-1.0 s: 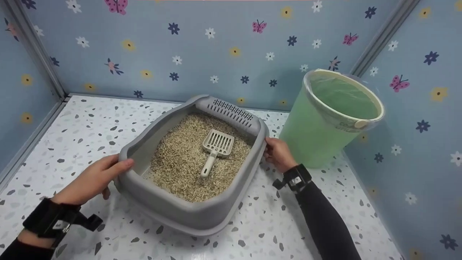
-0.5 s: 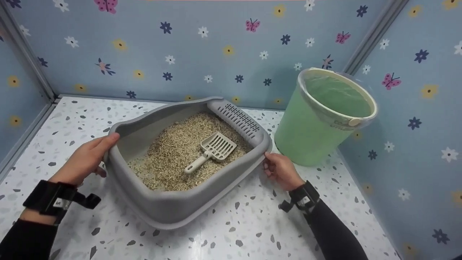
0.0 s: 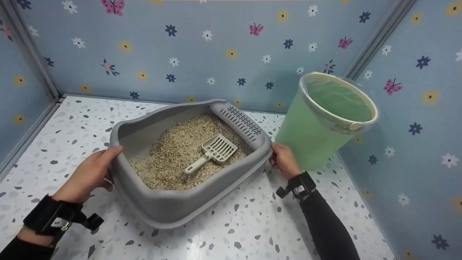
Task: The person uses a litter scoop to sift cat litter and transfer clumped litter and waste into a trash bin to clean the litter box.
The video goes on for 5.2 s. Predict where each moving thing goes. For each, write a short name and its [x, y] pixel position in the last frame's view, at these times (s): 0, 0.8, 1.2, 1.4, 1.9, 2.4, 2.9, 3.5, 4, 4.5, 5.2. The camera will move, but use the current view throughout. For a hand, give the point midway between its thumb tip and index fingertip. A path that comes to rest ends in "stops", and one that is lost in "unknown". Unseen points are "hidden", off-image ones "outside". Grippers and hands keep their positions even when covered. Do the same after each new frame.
gray plastic litter box: [189, 160] [190, 155] [193, 151] [192, 149] [194, 149] [194, 146] [195, 147] [195, 148] [197, 148] [199, 149] [202, 150]
left hand: [119, 147] [122, 150] [119, 136] [118, 138] [119, 155] [110, 137] [119, 147] [123, 142] [127, 134] [139, 140] [145, 130]
right hand: [266, 145] [266, 146] [266, 159] [266, 159] [259, 143] [263, 157] [261, 143] [262, 148] [265, 150] [261, 145] [260, 156]

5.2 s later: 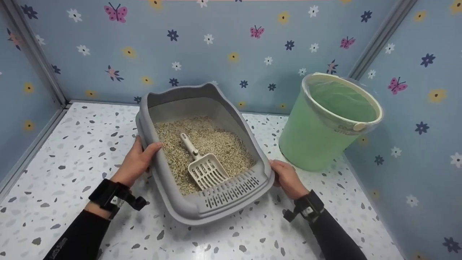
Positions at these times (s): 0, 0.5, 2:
left hand: [149, 131] [151, 142] [151, 136]
right hand: [263, 162] [252, 152] [252, 165]

